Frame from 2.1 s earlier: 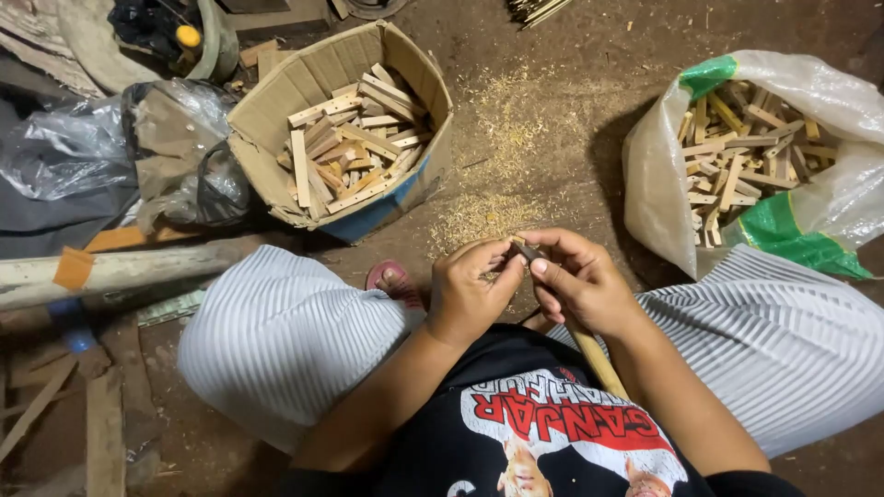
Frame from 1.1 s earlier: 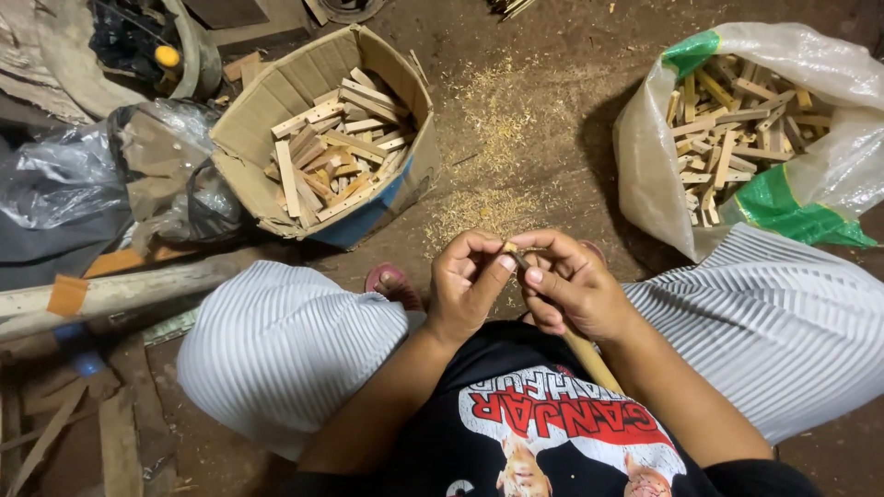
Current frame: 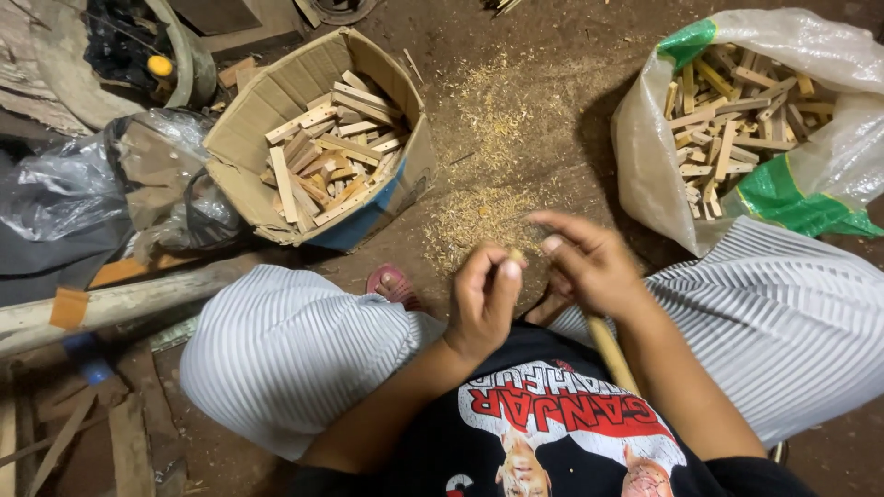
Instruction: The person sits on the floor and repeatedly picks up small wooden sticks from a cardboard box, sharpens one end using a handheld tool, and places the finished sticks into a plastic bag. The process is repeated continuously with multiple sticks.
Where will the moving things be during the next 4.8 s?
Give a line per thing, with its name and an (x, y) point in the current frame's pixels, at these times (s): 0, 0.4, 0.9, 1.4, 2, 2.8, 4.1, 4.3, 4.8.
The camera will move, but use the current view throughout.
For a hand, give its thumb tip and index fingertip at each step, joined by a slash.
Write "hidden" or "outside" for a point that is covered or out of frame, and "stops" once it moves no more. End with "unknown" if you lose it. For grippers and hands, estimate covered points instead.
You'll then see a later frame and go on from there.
carving knife with long wooden handle: (598, 329) (587, 325) (580, 328) (566, 325) (592, 316) (612, 313) (588, 320) (584, 331) (580, 330)
small wooden stick: (514, 258) (515, 262) (512, 267) (476, 264) (516, 244) (519, 242) (522, 253) (510, 236) (512, 247)
left hand: (510, 263)/(522, 269) (505, 257)/(524, 269) (500, 262)/(524, 280) (427, 235)/(453, 261) (523, 266)/(516, 226) (526, 259)/(527, 225) (520, 259)/(520, 251) (494, 236)/(514, 235) (506, 247)/(515, 253)
right hand: (549, 246)/(532, 219) (545, 255)/(529, 232) (532, 264)/(515, 240) (517, 260)/(508, 255) (553, 248)/(546, 215) (578, 236)/(565, 206) (546, 245)/(535, 219) (542, 262)/(530, 223) (535, 261)/(521, 233)

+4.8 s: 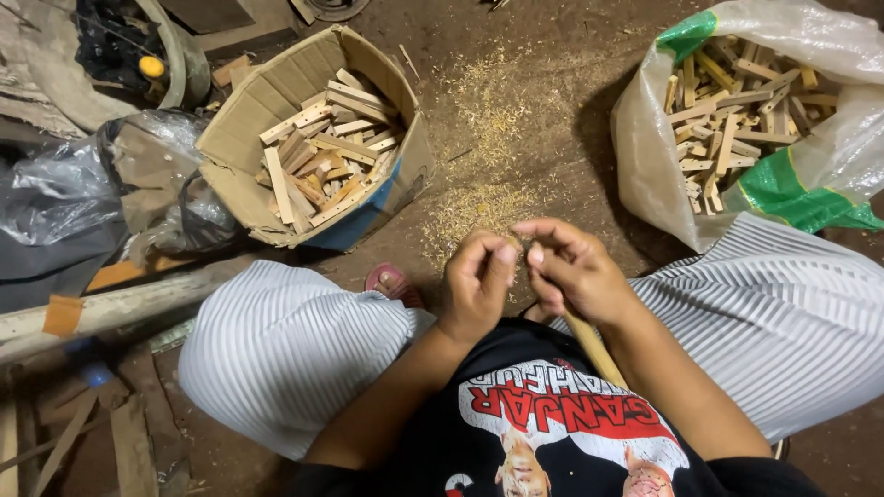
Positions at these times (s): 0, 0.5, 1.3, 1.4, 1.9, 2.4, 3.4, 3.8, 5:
carving knife with long wooden handle: (579, 327) (577, 333) (655, 326) (705, 317) (783, 286) (649, 303) (579, 342) (584, 345) (587, 348)
small wooden stick: (508, 244) (501, 241) (582, 242) (630, 225) hidden hidden hidden hidden hidden
left hand: (502, 245)/(512, 250) (484, 235)/(504, 260) (562, 265)/(562, 248) (584, 256)/(590, 237) (366, 158)/(360, 148) (378, 145)/(380, 151) (503, 261)/(500, 236) (513, 262)/(510, 240) (513, 256)/(508, 249)
right hand: (532, 258)/(518, 230) (524, 266)/(508, 232) (596, 234)/(601, 198) (663, 209)/(671, 170) (777, 165)/(797, 122) (595, 228)/(586, 178) (523, 269)/(512, 230) (530, 271)/(517, 235) (536, 279)/(524, 243)

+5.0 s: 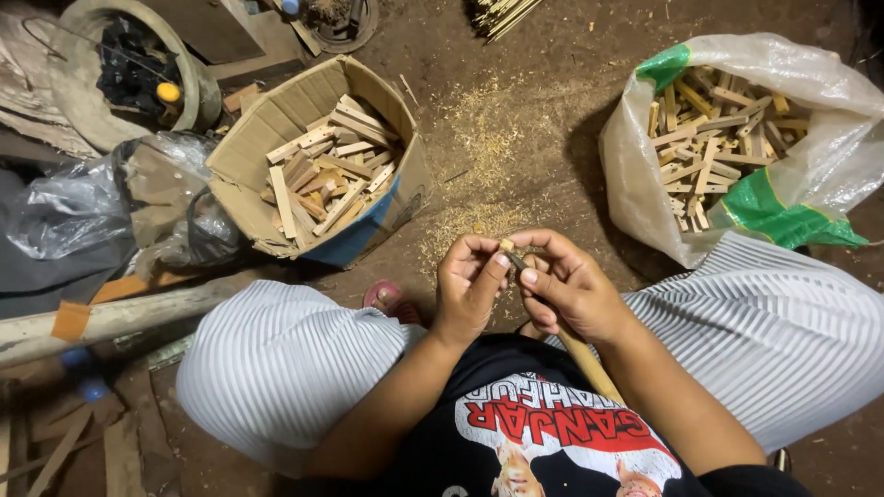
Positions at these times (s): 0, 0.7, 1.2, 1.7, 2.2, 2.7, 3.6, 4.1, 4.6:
carving knife with long wooden handle: (573, 342) (576, 341) (570, 333) (575, 343) (572, 342) (605, 334) (586, 335) (570, 341) (570, 338)
left hand: (503, 256)/(499, 250) (492, 250)/(506, 244) (498, 254)/(504, 259) (503, 257)/(508, 249) (496, 258)/(502, 253) (509, 251)/(516, 264) (484, 303)/(484, 251) (500, 266)/(503, 239) (497, 265)/(500, 246)
right hand: (525, 275)/(514, 242) (529, 270)/(517, 230) (525, 263)/(512, 237) (525, 273)/(514, 240) (523, 276)/(510, 238) (556, 245)/(543, 220) (516, 253)/(516, 229) (521, 270)/(510, 238) (518, 268)/(507, 238)

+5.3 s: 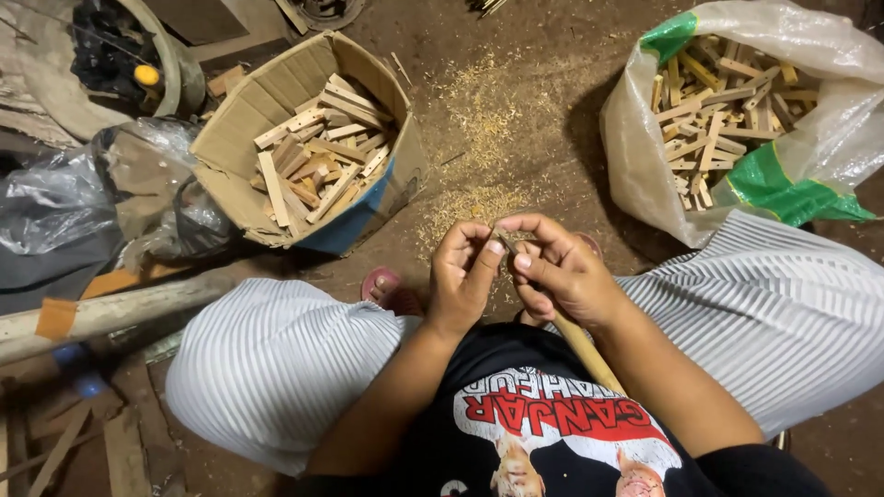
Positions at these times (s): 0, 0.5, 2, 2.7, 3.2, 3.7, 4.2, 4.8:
carving knife with long wooden handle: (569, 329) (592, 311) (567, 330) (665, 307) (768, 257) (710, 251) (658, 291) (566, 313)
small wooden stick: (497, 236) (484, 250) (484, 241) (596, 201) hidden hidden hidden (725, 102)
small wooden stick: hidden hidden hidden hidden hidden hidden (318, 65) (494, 244)
left hand: (496, 244)/(496, 238) (482, 250)/(494, 248) (470, 238)/(487, 244) (584, 188)/(576, 169) (780, 225)/(737, 228) (351, 111)/(356, 102) (296, 116)/(302, 122) (505, 255)/(503, 247)
right hand: (519, 262)/(502, 226) (547, 226)/(532, 197) (513, 267)/(496, 230) (598, 186)/(598, 179) (741, 107)/(741, 97) (660, 176)/(631, 137) (635, 208)/(612, 168) (520, 246)/(505, 215)

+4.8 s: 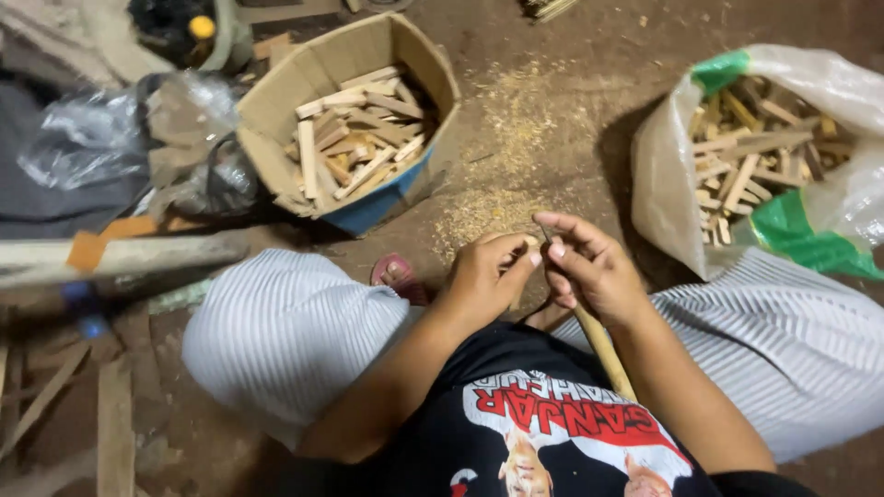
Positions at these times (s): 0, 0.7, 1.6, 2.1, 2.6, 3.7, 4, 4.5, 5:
carving knife with long wooden handle: (588, 322) (589, 334) (591, 334) (595, 338) (608, 320) (606, 327) (590, 335) (591, 331) (627, 332)
small wooden stick: (528, 244) (525, 238) (530, 234) (534, 237) (539, 240) (532, 247) (534, 240) (485, 266) (547, 296)
left hand: (537, 256)/(536, 249) (527, 251)/(530, 226) (529, 244)/(525, 236) (532, 247)/(526, 239) (530, 239)/(541, 234) (525, 242)/(528, 228) (523, 241)/(527, 235) (444, 219)/(467, 246) (555, 290)/(566, 271)
right hand: (553, 250)/(541, 218) (549, 264)/(537, 236) (550, 267)/(541, 227) (556, 267)/(545, 227) (581, 241)/(575, 209) (575, 251)/(568, 215) (553, 266)/(543, 229) (555, 249)/(543, 233) (574, 252)/(581, 209)

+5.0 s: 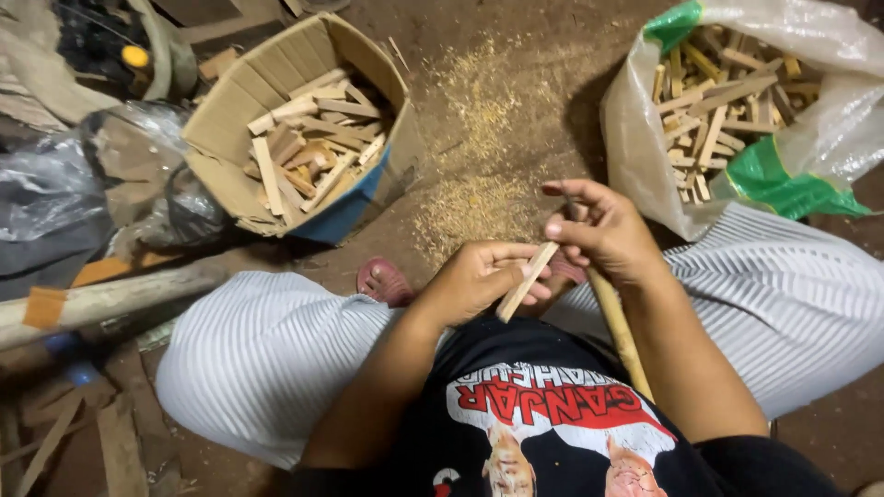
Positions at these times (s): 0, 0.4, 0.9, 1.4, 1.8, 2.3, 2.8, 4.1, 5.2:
carving knife with long wooden handle: (610, 306) (584, 312) (576, 314) (580, 314) (578, 320) (578, 320) (575, 319) (606, 309) (763, 257)
small wooden stick: (526, 282) (507, 223) (503, 222) (502, 218) (501, 226) (511, 224) (502, 230) (528, 227) hidden
left hand: (532, 275)/(542, 253) (515, 243)/(507, 210) (502, 240)/(503, 211) (505, 228)/(508, 208) (501, 236)/(496, 233) (501, 235)/(504, 228) (500, 237)/(495, 237) (522, 226)/(532, 243) (377, 146)/(379, 151)
right hand: (547, 233)/(549, 188) (539, 240)/(531, 204) (523, 243)/(513, 216) (535, 243)/(522, 200) (525, 252)/(509, 220) (536, 250)/(520, 208) (527, 254)/(512, 223) (556, 224)/(544, 194) (728, 136)/(727, 76)

